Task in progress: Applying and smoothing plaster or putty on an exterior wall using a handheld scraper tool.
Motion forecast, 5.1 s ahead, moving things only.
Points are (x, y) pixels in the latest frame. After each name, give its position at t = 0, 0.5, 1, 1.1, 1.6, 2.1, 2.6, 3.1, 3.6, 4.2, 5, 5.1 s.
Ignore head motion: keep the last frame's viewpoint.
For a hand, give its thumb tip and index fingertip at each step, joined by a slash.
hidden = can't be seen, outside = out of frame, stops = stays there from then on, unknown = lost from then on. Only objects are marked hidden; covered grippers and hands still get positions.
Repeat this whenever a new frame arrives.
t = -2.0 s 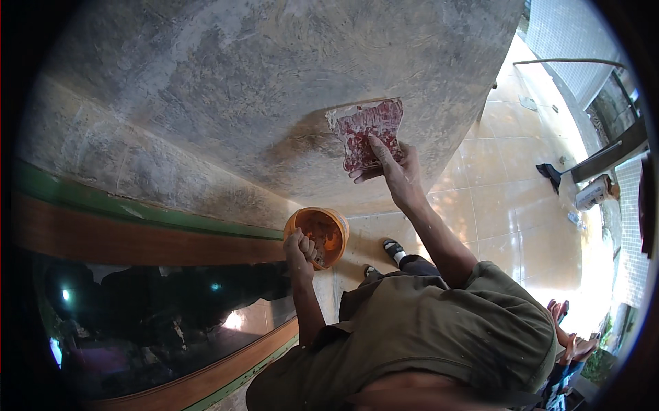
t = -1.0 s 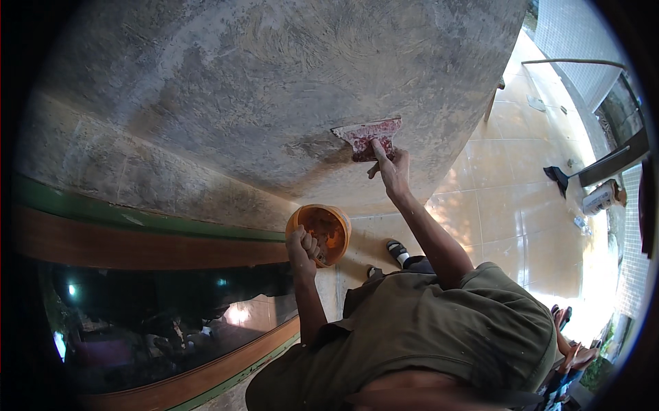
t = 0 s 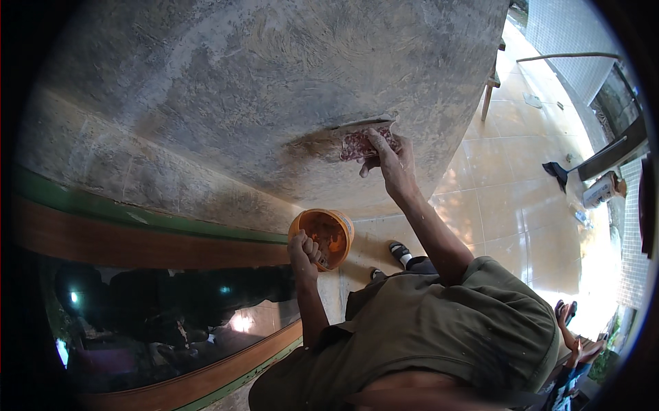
red plaster scraper: (367, 143) (370, 138) (411, 136) (408, 136) (327, 138) (357, 139) (419, 123) (330, 138) (348, 135) (370, 166) (394, 207) (399, 215)
small orange bucket: (324, 237) (325, 238) (321, 238) (319, 242) (307, 260) (297, 270) (311, 254) (321, 250) (331, 244) (352, 257) (370, 274) (372, 277)
right hand: (375, 132)/(363, 142) (378, 145)/(370, 161) (414, 148)/(419, 156) (412, 146)/(419, 153) (326, 160)/(329, 164) (368, 155)/(372, 159) (415, 132)/(417, 142) (338, 153)/(348, 159) (355, 146)/(346, 154) (383, 175)/(376, 185) (407, 218)/(402, 222) (412, 223)/(405, 229)

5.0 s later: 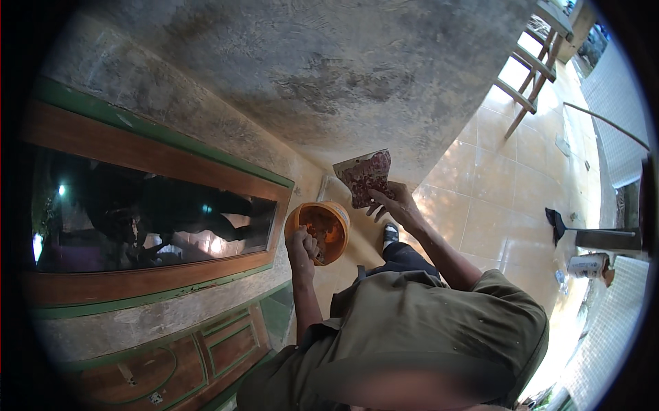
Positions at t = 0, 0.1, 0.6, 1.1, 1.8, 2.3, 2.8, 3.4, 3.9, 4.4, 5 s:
red plaster scraper: (364, 176) (365, 184) (340, 260) (362, 305) (430, 237) (432, 95) (420, 65) (432, 69) (430, 36) (338, 98) (400, 63)
small orange bucket: (318, 232) (319, 236) (329, 289) (344, 332) (356, 294) (334, 224) (322, 194) (321, 181) (308, 181) (298, 189) (300, 191)
left hand: (303, 226)/(300, 245) (305, 228)/(301, 247) (333, 279)/(329, 277) (354, 322)/(348, 320) (354, 281)/(354, 290) (329, 217)/(331, 228) (318, 183)/(318, 194) (316, 171)/(313, 182) (310, 172)/(305, 180) (297, 175)/(295, 185) (296, 179)/(294, 189)
right hand: (372, 192)/(367, 194) (374, 198)/(367, 201) (358, 274)/(349, 274) (378, 312)/(364, 331) (441, 255)/(426, 242) (454, 123)/(457, 111) (434, 86)/(441, 89) (446, 91)/(456, 100) (422, 77)/(426, 49) (356, 118)/(350, 95) (428, 103)/(405, 70)

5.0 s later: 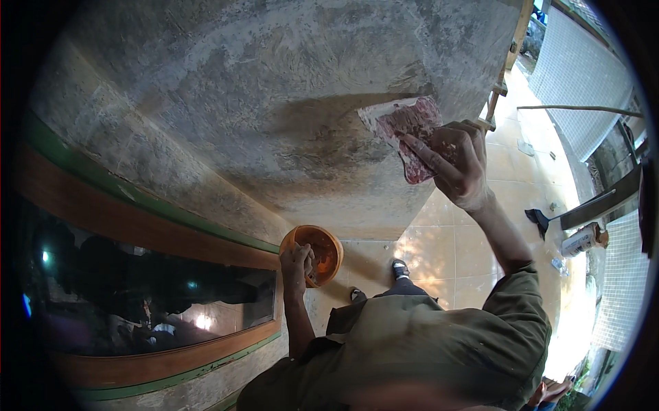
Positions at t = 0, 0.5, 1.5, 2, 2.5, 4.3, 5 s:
red plaster scraper: (406, 130) (408, 121) (442, 94) (400, 107) (340, 137) (417, 150) (438, 114)
small orange bucket: (312, 256) (307, 253) (319, 249) (309, 258) (305, 270) (326, 254) (361, 250)
left hand: (306, 245)/(306, 254) (305, 242)/(302, 251) (314, 241)/(311, 249) (302, 250)/(301, 260) (299, 261)/(295, 270) (316, 247)/(312, 258) (351, 242)/(348, 251)
right hand: (429, 158)/(414, 137) (415, 159)/(405, 140) (451, 123)/(454, 104) (394, 141)/(387, 117) (363, 158)/(355, 138) (439, 169)/(433, 153) (442, 159)/(438, 140)

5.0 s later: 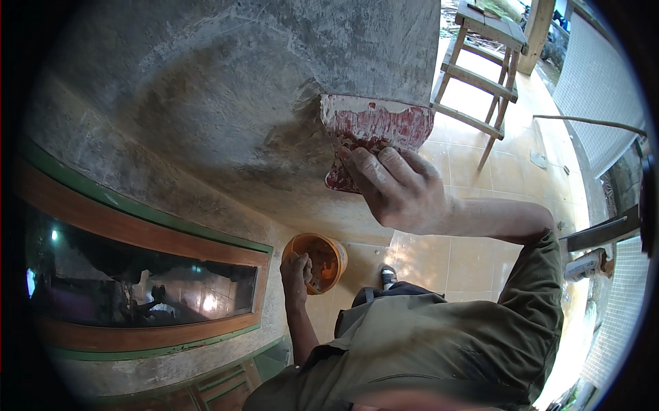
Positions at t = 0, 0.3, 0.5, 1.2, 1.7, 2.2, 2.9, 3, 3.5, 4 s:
red plaster scraper: (371, 134) (374, 134) (366, 172) (448, 138) (329, 123) (434, 121) (401, 127) (400, 137) (448, 127) (394, 171)
small orange bucket: (314, 263) (310, 263) (302, 270) (280, 272) (280, 268) (290, 266) (284, 259) (284, 257) (286, 258) (279, 253)
left hand: (305, 254)/(300, 263) (302, 256)/(297, 266) (295, 262)/(291, 272) (276, 262)/(269, 272) (276, 258)/(269, 267) (286, 255)/(278, 264) (280, 248)/(272, 257) (281, 248)/(273, 255) (283, 247)/(275, 254) (277, 243)/(269, 251)
right hand: (373, 187)/(364, 167) (378, 181)/(366, 158) (373, 205)/(355, 189) (449, 154)/(454, 148) (324, 158)/(328, 153) (441, 146)/(429, 145) (400, 135)/(391, 137) (396, 142)/(389, 145) (450, 156)/(449, 132) (402, 192)/(389, 172)

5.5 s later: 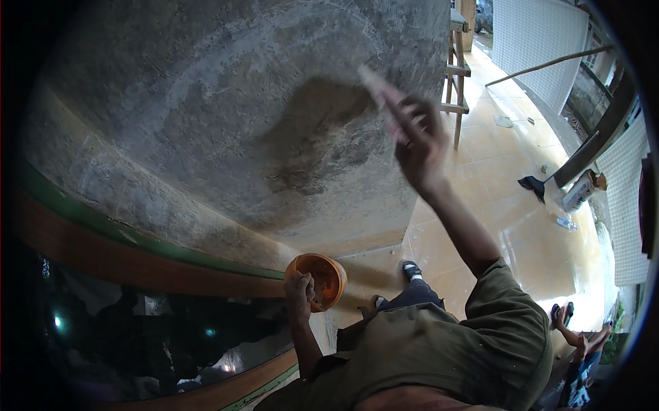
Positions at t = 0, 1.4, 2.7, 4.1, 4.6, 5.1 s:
red plaster scraper: (383, 96) (428, 120) (438, 127) (433, 144) (438, 119) (396, 141)
small orange bucket: (316, 282) (321, 272) (328, 264) (328, 275) (330, 268) (337, 258)
left hand: (308, 273)/(301, 284) (315, 266)/(306, 276) (321, 259)/(310, 268) (326, 270)/(316, 278) (324, 262)/(314, 271) (328, 250)/(319, 259)
right hand: (396, 126)/(383, 103) (429, 139)/(424, 119) (441, 151)/(429, 127) (436, 164)/(426, 143) (440, 145)/(429, 117) (409, 156)/(405, 143)

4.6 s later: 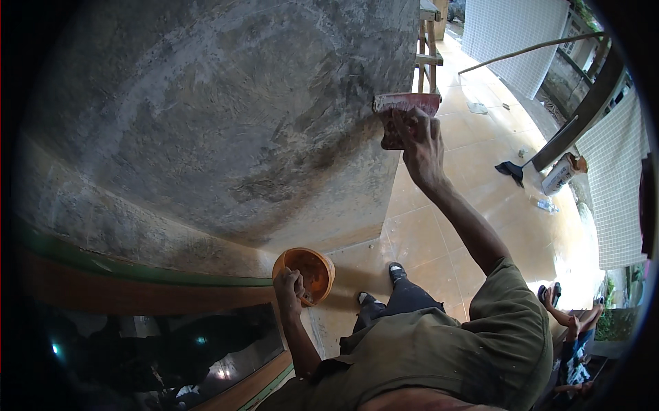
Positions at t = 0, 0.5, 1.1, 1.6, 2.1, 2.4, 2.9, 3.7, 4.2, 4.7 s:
red plaster scraper: (405, 114) (359, 143) (433, 125) (342, 132) (395, 132) (397, 173) (418, 47) (381, 185) (378, 41) (349, 211)
small orange bucket: (304, 276) (309, 267) (306, 262) (308, 260) (304, 262) (312, 258) (304, 273) (308, 286) (296, 304) (293, 307)
left hand: (297, 271)/(288, 281) (299, 259)/(291, 270) (296, 254)/(290, 263) (294, 256)/(286, 266) (294, 253)/(288, 263) (298, 254)/(288, 265) (298, 265)/(288, 275) (299, 278)/(290, 288) (288, 297)/(281, 309) (283, 301)/(280, 313)
right hand: (409, 142)/(395, 114) (375, 158)/(368, 145) (439, 134)/(439, 135) (360, 148)/(362, 146) (400, 137)/(393, 149) (404, 166)/(396, 168) (446, 55)/(427, 54) (386, 178)/(380, 185) (395, 52)/(370, 54) (353, 201)/(350, 210)

